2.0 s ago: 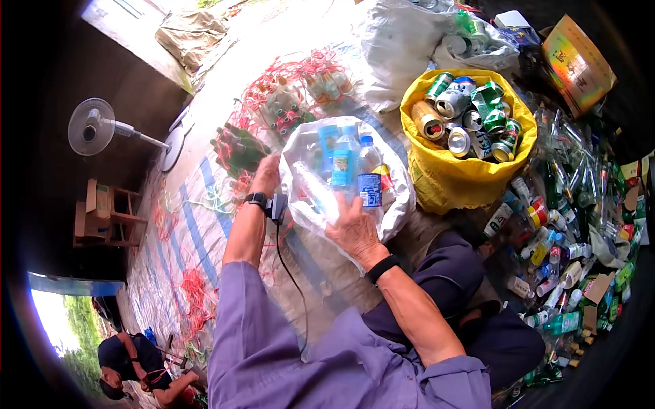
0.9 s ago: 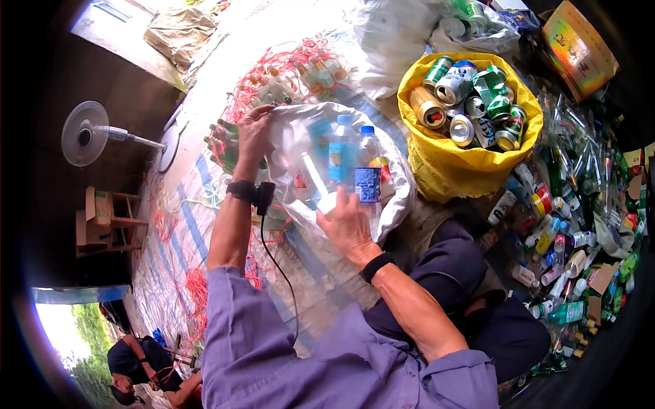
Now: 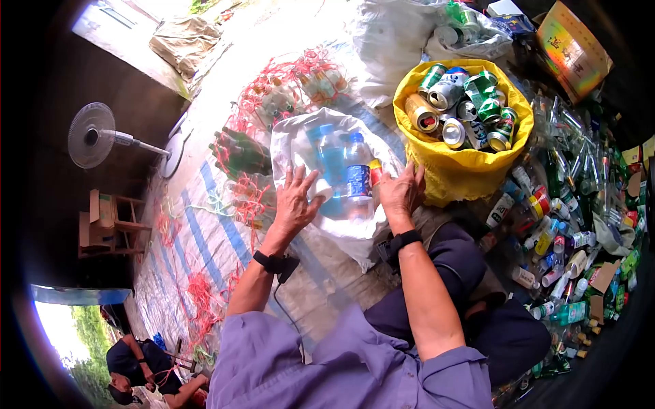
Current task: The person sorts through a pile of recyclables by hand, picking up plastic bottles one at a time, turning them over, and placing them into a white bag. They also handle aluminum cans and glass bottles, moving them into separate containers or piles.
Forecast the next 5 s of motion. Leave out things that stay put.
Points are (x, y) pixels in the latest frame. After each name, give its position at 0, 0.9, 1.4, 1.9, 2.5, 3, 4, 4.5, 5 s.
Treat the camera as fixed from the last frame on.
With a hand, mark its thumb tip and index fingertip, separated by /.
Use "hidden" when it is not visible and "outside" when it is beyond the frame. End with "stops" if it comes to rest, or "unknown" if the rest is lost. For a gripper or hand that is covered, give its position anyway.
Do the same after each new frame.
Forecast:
white woven bag: (338, 189) (344, 193) (355, 193) (360, 192) (361, 185) (363, 185) (348, 183) (347, 182) (354, 184)
left hand: (322, 198)/(315, 170) (318, 180)/(316, 164) (349, 96)/(352, 96) (359, 123)/(360, 125) (361, 101)/(361, 95) (353, 120)/(359, 104) (306, 126)/(301, 121) (297, 111)/(288, 117) (340, 199)/(336, 167)
right hand: (389, 170)/(411, 158) (401, 179)/(401, 181) (402, 183)/(402, 184) (416, 184)/(423, 182) (424, 176)/(430, 181) (426, 183)/(426, 184) (410, 166)/(413, 175) (427, 155)/(417, 174) (429, 161)/(418, 177)

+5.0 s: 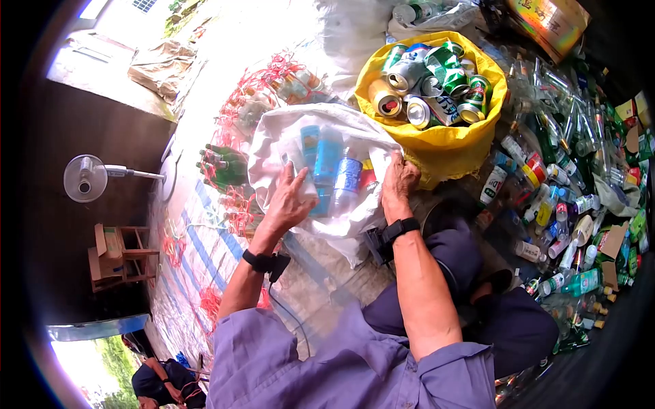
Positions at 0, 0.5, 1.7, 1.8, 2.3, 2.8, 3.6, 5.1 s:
clear bottle with green and white label: (553, 283) (553, 283) (553, 283) (553, 283) (553, 283) (553, 283) (552, 274) (555, 248)
left hand: (314, 198)/(305, 168) (320, 189)/(310, 159) (348, 181)/(341, 154) (351, 181)/(346, 153) (481, 222)/(485, 201) (556, 288)/(561, 277) (550, 294)/(558, 281) (558, 262)/(539, 207)
right hand: (397, 146)/(390, 165) (397, 155)/(397, 160) (611, 344)/(608, 337) (589, 353)/(584, 349) (505, 340)/(500, 341) (531, 305)/(529, 307) (544, 276)/(538, 284) (529, 251)/(533, 240)

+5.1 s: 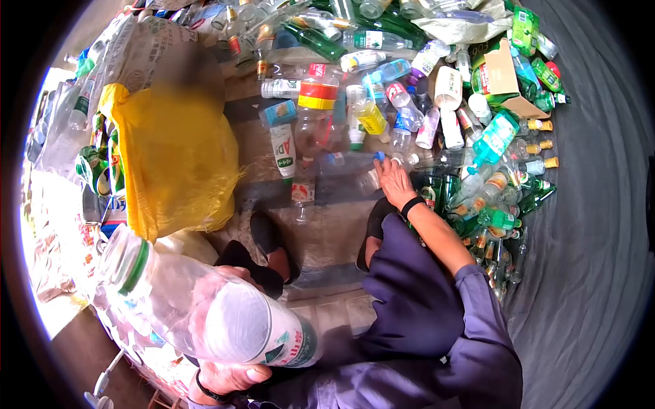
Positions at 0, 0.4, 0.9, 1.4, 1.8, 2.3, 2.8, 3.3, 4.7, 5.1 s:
white woven bag: (138, 312) (138, 312) (138, 312) (138, 312) (138, 312) (138, 312) (138, 312) (138, 312) (148, 335) (146, 328)
clear bottle with green and white label: (268, 331) (255, 329) (224, 309) (158, 386) (122, 357) (128, 341) (123, 338) stops
clear bottle with peach label: (383, 174) (378, 168) (383, 140) (243, 274) (204, 324) (126, 356) (121, 364) (105, 359) (144, 334) (135, 307)
clear bottle with green neck ring: (169, 286) (165, 272) (201, 262) (127, 390) (105, 350) hidden hidden hidden hidden hidden
left hand: (265, 379)/(217, 264) (252, 368)/(216, 263) (258, 339)/(181, 270) outside/(118, 356) (102, 354)/(92, 337) (142, 343)/(117, 335) (127, 339)/(112, 328) (127, 342)/(118, 337) (155, 353)/(134, 334) (142, 313)/(126, 303)
right hand: (385, 175)/(381, 159) (381, 185)/(389, 166) (387, 160)/(379, 137) (237, 377)/(236, 284) (205, 407)/(197, 327) (118, 390)/(118, 362) (115, 388)/(119, 370) (96, 368)/(102, 358) (121, 299)/(129, 290) (126, 283)/(137, 279)

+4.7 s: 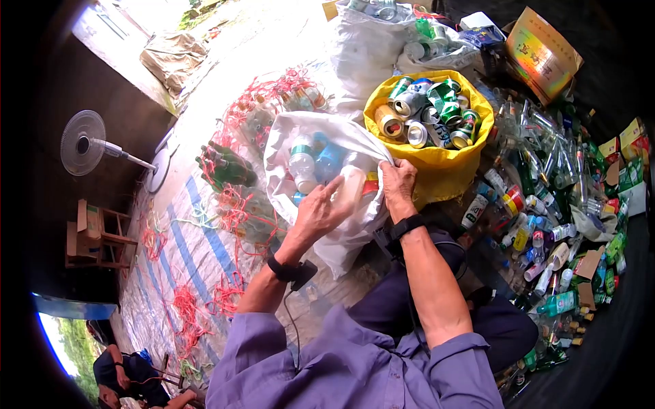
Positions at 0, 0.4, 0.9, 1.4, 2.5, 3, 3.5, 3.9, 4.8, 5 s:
white woven bag: (327, 192) (328, 188) (333, 194) (342, 178) (425, 213) stops
clear bottle with peach label: (348, 189) (360, 171) hidden hidden hidden hidden hidden hidden hidden hidden
left hand: (348, 206)/(339, 178) (374, 181)/(363, 162) (375, 161)/(365, 142) (376, 155)/(370, 146) (471, 207)/(463, 193) (536, 237)/(532, 229) (528, 246)/(521, 238) (531, 251)/(525, 243) (529, 252)/(524, 244) (526, 252)/(520, 243)
right hand: (381, 157)/(385, 162) (385, 158)/(389, 166) (394, 154)/(392, 167) (393, 155)/(406, 154) (499, 356)/(495, 359) (426, 352)/(427, 354) (433, 366)/(428, 367) (428, 364)/(424, 365) (416, 373)/(411, 378) (398, 377)/(393, 379)

